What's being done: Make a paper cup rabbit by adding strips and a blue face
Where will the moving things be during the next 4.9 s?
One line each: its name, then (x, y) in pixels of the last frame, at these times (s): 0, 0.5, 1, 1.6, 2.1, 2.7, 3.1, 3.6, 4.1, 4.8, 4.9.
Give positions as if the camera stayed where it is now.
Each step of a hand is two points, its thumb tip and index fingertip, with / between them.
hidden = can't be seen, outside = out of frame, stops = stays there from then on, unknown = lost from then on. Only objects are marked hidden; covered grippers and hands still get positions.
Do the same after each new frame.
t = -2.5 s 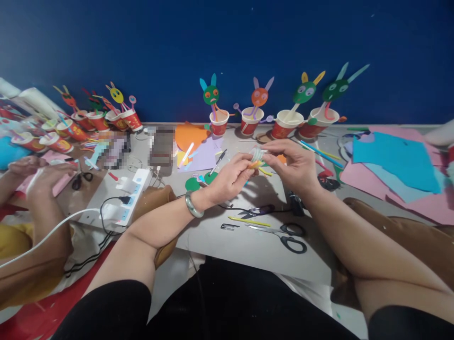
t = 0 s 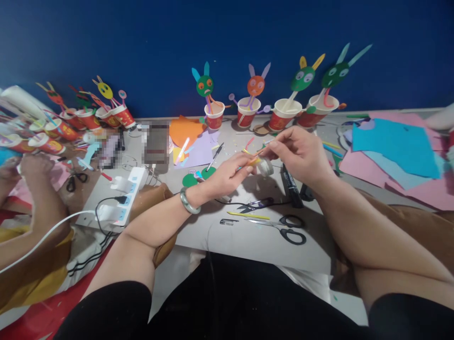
roll of clear tape: (265, 167) hidden hidden (243, 170) (245, 171) (245, 171) (245, 171) (246, 175) stops
bundle of yellow and pink straws: (252, 162) (255, 165) (254, 163) (245, 151) (245, 151) (243, 149) (243, 149) (246, 153) (249, 157) (253, 161) (253, 161)
small dark purple snips: (255, 205) (255, 205) (255, 205) (255, 205) (255, 204) (260, 200) (269, 181) (296, 185) (285, 188) (278, 176) (277, 175)
left hand: (256, 168)/(256, 174) (259, 171)/(256, 179) (261, 166)/(256, 178) (251, 155)/(253, 163) (251, 155)/(255, 162) (250, 153)/(253, 161) (249, 153)/(253, 160) (252, 158)/(255, 164) (255, 163)/(258, 168) (256, 167)/(259, 173) (257, 167)/(259, 173)
right hand: (263, 141)/(275, 145) (251, 153)/(263, 156) (257, 147)/(270, 151) (264, 153)/(264, 146) (269, 203)/(263, 202) (269, 201)/(268, 202) (279, 185)/(286, 186) (291, 204)/(303, 194) (283, 172)/(277, 196) (279, 164)/(273, 184) (279, 163)/(273, 183)

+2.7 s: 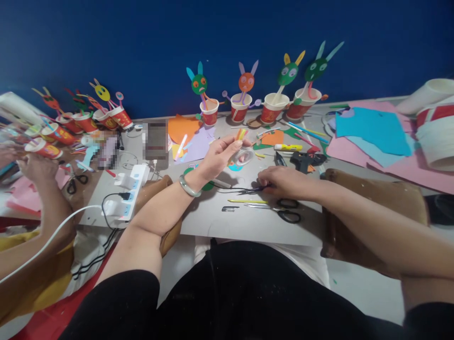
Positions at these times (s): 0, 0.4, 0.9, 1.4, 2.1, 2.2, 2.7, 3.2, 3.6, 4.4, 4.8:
bundle of yellow and pink straws: (240, 137) (240, 137) (242, 139) (246, 143) (249, 147) (250, 147) (250, 148) (251, 148) (240, 138) stops
small dark purple snips: (258, 188) (265, 168) (290, 166) (281, 170) (273, 160) (273, 159) (273, 156) (277, 156) (275, 164) (254, 196) (253, 195)
left hand: (247, 138)/(249, 148) (246, 138)/(249, 147) (249, 143)/(251, 150) (251, 146)/(254, 154) (253, 151)/(256, 159) (254, 151)/(256, 159) (254, 152)/(257, 160) (255, 152)/(257, 161) (247, 140)/(249, 149) stops
right hand: (266, 188)/(266, 188) (274, 171)/(281, 171) (286, 183)/(295, 173) (277, 157)/(273, 179) (273, 150)/(269, 168) (273, 150)/(268, 167) (273, 147)/(270, 165) (273, 144)/(275, 162) (269, 164)/(276, 172) (253, 196)/(260, 203) (253, 193)/(250, 189)

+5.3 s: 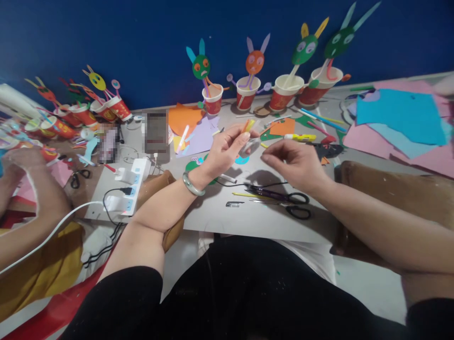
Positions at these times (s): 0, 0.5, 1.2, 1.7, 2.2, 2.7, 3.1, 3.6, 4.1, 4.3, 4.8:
roll of clear tape: (249, 146) (254, 141) (278, 143) (261, 155) (257, 159) (254, 149) (257, 149) (260, 150) (264, 152) (264, 150) (262, 166)
bundle of yellow and pink straws: (248, 127) (248, 130) (248, 132) (248, 135) (248, 136) (242, 131) (255, 139) (261, 150) (264, 160) stops
left hand: (253, 131)/(258, 138) (253, 132)/(258, 137) (256, 131)/(257, 140) (256, 134)/(262, 140) (255, 134)/(261, 140) (250, 130)/(253, 137) (262, 138)/(262, 149) (269, 152)/(266, 163) (266, 161)/(264, 170) (264, 160)/(263, 168) (264, 164)/(263, 173)
right hand: (258, 155)/(263, 157) (259, 123)/(260, 131) (272, 123)/(278, 129) (257, 138)/(270, 138) (256, 144)/(263, 145) (260, 134)/(267, 139) (261, 134)/(266, 134) (261, 133)/(266, 134) (263, 126)/(273, 134) (264, 125)/(271, 131) (258, 150)/(263, 150)

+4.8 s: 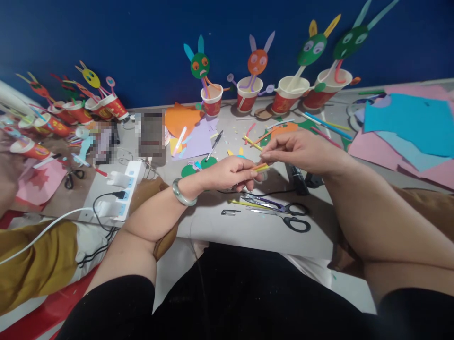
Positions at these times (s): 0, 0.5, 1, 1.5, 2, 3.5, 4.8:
roll of clear tape: (260, 176) (257, 185) (257, 186) (256, 186) (258, 184) (254, 163) (251, 155)
bundle of yellow and pink straws: (259, 168) (256, 178) (254, 181) (253, 181) (252, 180) (253, 151) (247, 144)
left hand: (261, 173)/(260, 182) (259, 184)/(251, 193) (260, 187)/(249, 195) (259, 187)/(248, 196) (255, 181)/(251, 192) (260, 158)/(256, 167) (250, 148)/(246, 147)
right hand: (255, 160)/(262, 158) (251, 173)/(261, 172) (250, 176)/(260, 176) (251, 178)/(261, 178) (256, 181)/(256, 180) (253, 167)/(247, 143) (245, 164)/(261, 143)

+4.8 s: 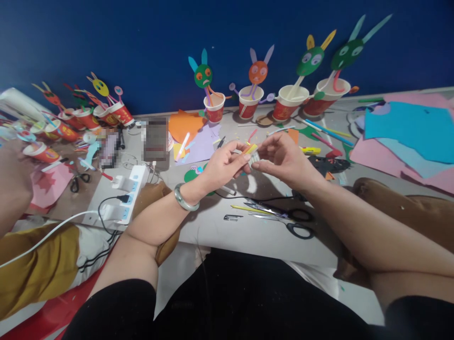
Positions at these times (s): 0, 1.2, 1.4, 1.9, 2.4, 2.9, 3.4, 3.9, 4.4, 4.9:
roll of clear tape: (253, 161) (259, 156) (264, 158) (267, 160) (261, 162) (262, 153) (256, 152) (253, 150) (252, 157) hidden
bundle of yellow and pink straws: (249, 150) (235, 140) (235, 139) (243, 148) (251, 162) (259, 177) (260, 169) (257, 167) (256, 167) (255, 158)
left hand: (252, 154)/(248, 153) (239, 141)/(235, 148) (238, 140)/(234, 146) (243, 152)/(241, 155) (255, 177)/(252, 182) (254, 182)/(257, 185) (262, 172)/(261, 182) (265, 169)/(262, 180) (263, 166)/(260, 182) (259, 161)/(260, 170)
right hand: (247, 170)/(262, 149) (247, 166)/(265, 165) (251, 166)/(269, 165) (256, 173)/(273, 171) (260, 163)/(279, 156) (261, 156)/(278, 149) (258, 160)/(266, 154) (254, 166)/(261, 154) (249, 163)/(249, 153) (250, 155)/(264, 158)

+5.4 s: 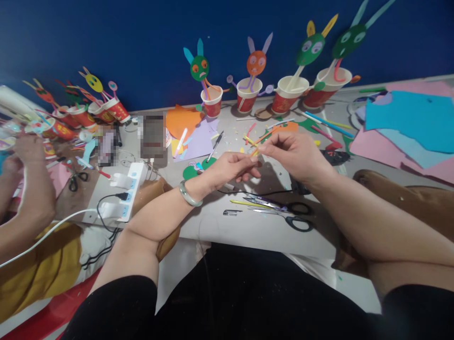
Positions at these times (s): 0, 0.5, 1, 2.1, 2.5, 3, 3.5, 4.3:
roll of clear tape: hidden hidden (249, 157) (253, 156) (258, 152) (248, 156) (248, 161) (248, 170)
bundle of yellow and pink straws: (255, 154) (253, 150) (248, 146) (245, 149) (237, 139) (239, 140) (240, 143) (243, 150)
small dark purple snips: (262, 201) (262, 201) (262, 201) (262, 201) (262, 201) (262, 201) (259, 200) (276, 175)
left hand: (260, 156)/(259, 165) (255, 153)/(251, 154) (253, 144)/(248, 152) (245, 143)/(244, 148) (242, 139)/(239, 144) (243, 140)/(241, 145) (246, 142)/(243, 147) (247, 148)/(245, 153)
right hand: (250, 147)/(264, 153) (246, 149)/(263, 156) (240, 162)/(254, 154) (250, 161)/(260, 162) (250, 158)/(265, 158) (251, 164)/(256, 159) (262, 197)/(273, 198) (274, 182)/(290, 176)

